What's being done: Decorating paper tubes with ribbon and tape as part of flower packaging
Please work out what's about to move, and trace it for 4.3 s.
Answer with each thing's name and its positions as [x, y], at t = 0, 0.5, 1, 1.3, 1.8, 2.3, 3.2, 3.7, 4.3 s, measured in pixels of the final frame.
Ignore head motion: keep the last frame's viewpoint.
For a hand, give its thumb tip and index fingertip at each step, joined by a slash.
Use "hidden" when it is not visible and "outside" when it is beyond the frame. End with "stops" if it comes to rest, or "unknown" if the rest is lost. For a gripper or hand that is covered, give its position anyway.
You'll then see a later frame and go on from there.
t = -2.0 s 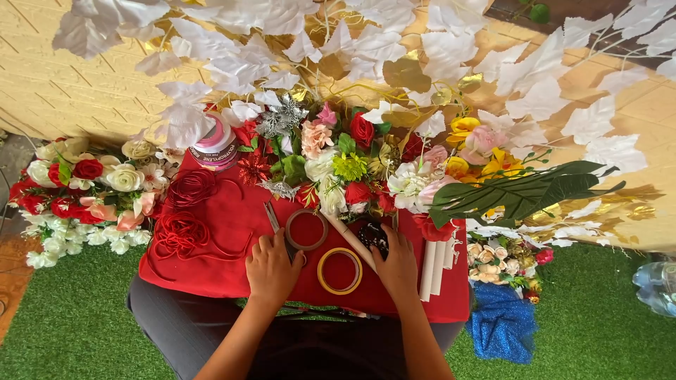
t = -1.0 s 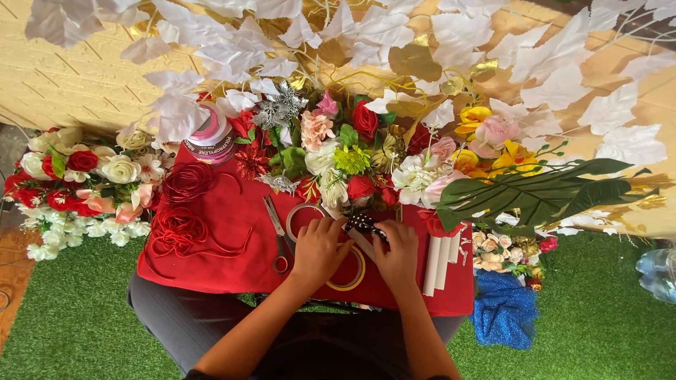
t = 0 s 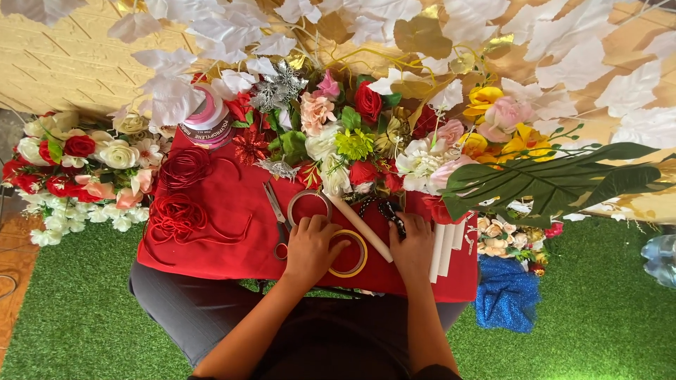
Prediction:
long white paper tube: [360, 227] [360, 227] [360, 227] [360, 227] [354, 227] [345, 218] [355, 225] stops
yellow tape roll: [345, 253] [341, 245] [331, 242] [328, 239] [327, 239] [327, 239] [327, 239] [327, 238] [319, 234]
white tape roll: [308, 211] [308, 211] [295, 212] [290, 211] [290, 212] [290, 212] [290, 212] [290, 212] [281, 209]
scissors: [281, 220] [281, 220] [266, 224] [261, 224] [261, 223] [261, 223] [261, 223] [260, 220] [252, 220]
left hand: [344, 239]/[337, 229] [329, 231]/[331, 223] [317, 228]/[319, 218] [314, 227]/[313, 218] [311, 227]/[315, 213] [312, 227]/[313, 215] [315, 226]/[312, 217] [304, 233]/[306, 218] [287, 231]/[292, 207]
right hand: [392, 223]/[396, 214] [388, 225]/[393, 215] [389, 226]/[395, 217] [388, 226]/[395, 217] [381, 225]/[389, 216] [358, 236]/[358, 225] [330, 244]/[334, 233] [335, 240]/[339, 230] [323, 243]/[329, 229]

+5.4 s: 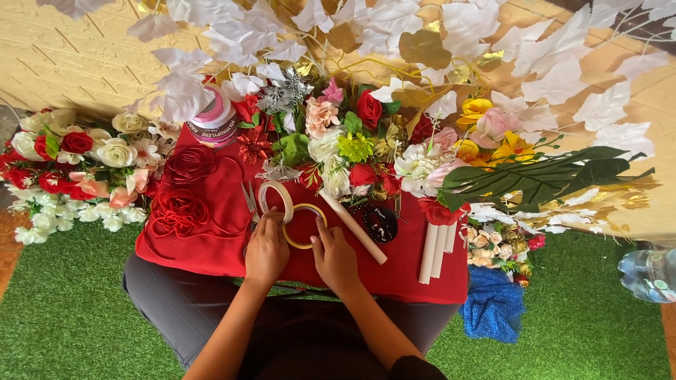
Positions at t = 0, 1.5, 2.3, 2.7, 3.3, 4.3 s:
yellow tape roll: [304, 226] [290, 214] stops
white paper tube: [428, 253] [427, 252] [420, 252] [416, 251] [412, 248] [401, 253]
white paper tube: [438, 251] hidden hidden hidden [424, 251] hidden
short white paper tube: [450, 239] hidden hidden hidden hidden [439, 229]
left hand: [279, 226]/[283, 223] [304, 230]/[292, 198] [304, 229]/[293, 198] [304, 231]/[292, 199] [303, 231]/[292, 199] [343, 235]/[355, 212]
right hand: [313, 238]/[318, 219] [426, 229]/[438, 219] [420, 234]/[436, 218] [433, 231]/[435, 221] [412, 232]/[438, 211] [399, 239]/[424, 224]

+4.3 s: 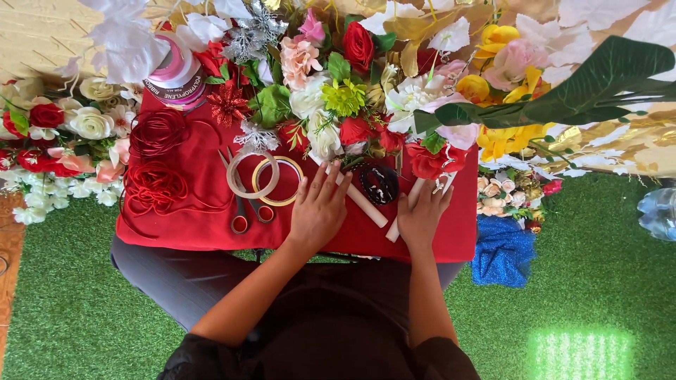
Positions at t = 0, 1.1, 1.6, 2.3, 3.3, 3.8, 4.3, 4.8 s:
long white paper tube: [352, 192] [338, 209] [327, 211] stops
left hand: [339, 198]/[351, 173] [344, 208]/[337, 176] [334, 211]/[338, 179] [334, 211]/[341, 182] [333, 211]/[340, 184] [334, 210]/[340, 185] [334, 209]/[340, 186] [341, 211]/[335, 178]
right hand: [402, 197]/[429, 180] [402, 196]/[429, 179] [402, 198]/[430, 179] [400, 200]/[429, 177] [397, 200]/[425, 177] [397, 197]/[427, 177] [400, 196]/[425, 177] [393, 210]/[415, 187]

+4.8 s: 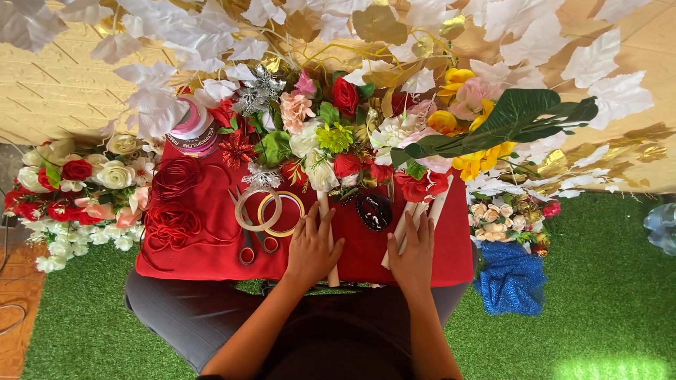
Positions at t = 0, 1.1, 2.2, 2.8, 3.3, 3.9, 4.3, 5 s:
long white paper tube: [327, 239] [345, 254] [309, 246] [303, 243] [322, 254] [335, 241] [346, 162] [360, 152]
left hand: [341, 239]/[334, 209] [339, 270]/[338, 248] [313, 253]/[324, 257] [302, 255]/[320, 252] [327, 271]/[336, 259] [323, 244]/[360, 253] [330, 157]/[366, 171] [345, 155]/[383, 166]
right hand: [389, 236]/[407, 213] [384, 237]/[395, 213] [400, 234]/[405, 213] [405, 233]/[406, 213] [403, 232]/[404, 214] [356, 257]/[348, 261] [357, 239]/[350, 243] [381, 243]/[373, 248]

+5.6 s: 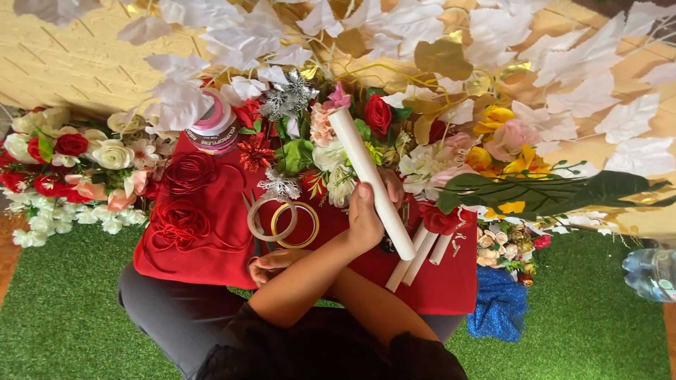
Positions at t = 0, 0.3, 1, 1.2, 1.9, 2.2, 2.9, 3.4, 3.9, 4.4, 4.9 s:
long white paper tube: [372, 184] [301, 191] [209, 206] [213, 202] [211, 192] [228, 208] [297, 196] [292, 199] [285, 201] [288, 198] [270, 202]
white tape roll: [272, 217] [272, 217] [291, 223] [297, 225] [337, 232] stops
left hand: [359, 183]/[395, 199] [289, 191]/[327, 199] [200, 209]/[233, 208] [203, 205]/[235, 200] [211, 196]/[225, 179] [243, 210]/[253, 192] [303, 194]/[288, 178] [299, 196]/[284, 179] [290, 198]/[278, 180] [292, 195]/[278, 180] [277, 198]/[260, 184]
right hand: [340, 226]/[329, 233] [331, 219]/[320, 227] [298, 242]/[291, 232] [311, 245]/[304, 235] [351, 256]/[346, 242] [356, 254]/[350, 233] [316, 247]/[312, 237] [310, 247]/[303, 238] [306, 249]/[296, 241] [307, 249]/[302, 242] [294, 252]/[283, 240]

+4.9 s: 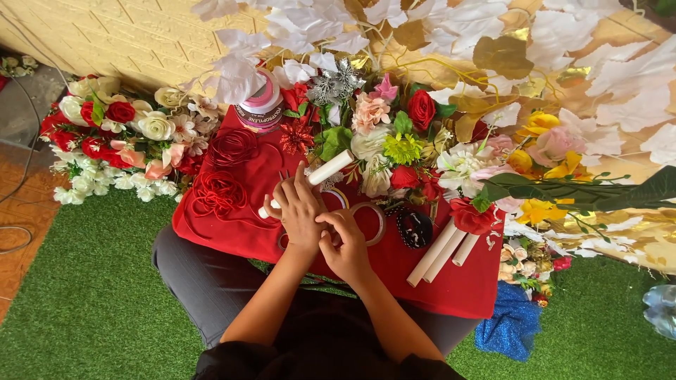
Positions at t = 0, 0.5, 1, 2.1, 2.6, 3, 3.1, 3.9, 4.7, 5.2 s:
long white paper tube: [306, 184] [307, 184] [345, 210] [423, 223] [422, 222] [424, 222] [426, 224] [430, 227] [425, 232] [423, 231]
bright red cord bundle: [219, 194] [219, 194] [219, 194] [223, 189] [233, 189] [245, 191] [250, 193] [254, 198] [240, 195] [239, 195]
left hand: [313, 181]/[299, 165] [317, 182]/[299, 165] [354, 215]/[343, 191] [270, 212]/[225, 190] [265, 213]/[237, 189] [257, 214]/[250, 192] [259, 216]/[256, 197] [260, 215]/[260, 206] [238, 212]/[233, 198] [253, 213]/[253, 199]
right hand: [326, 233]/[318, 220] [325, 229]/[320, 223] [360, 210]/[365, 190] [420, 222]/[429, 212] [417, 217]/[425, 214] [418, 217]/[425, 214] [419, 218]/[426, 216] [424, 222]/[429, 221] [418, 224]/[425, 226] [416, 224]/[421, 227]

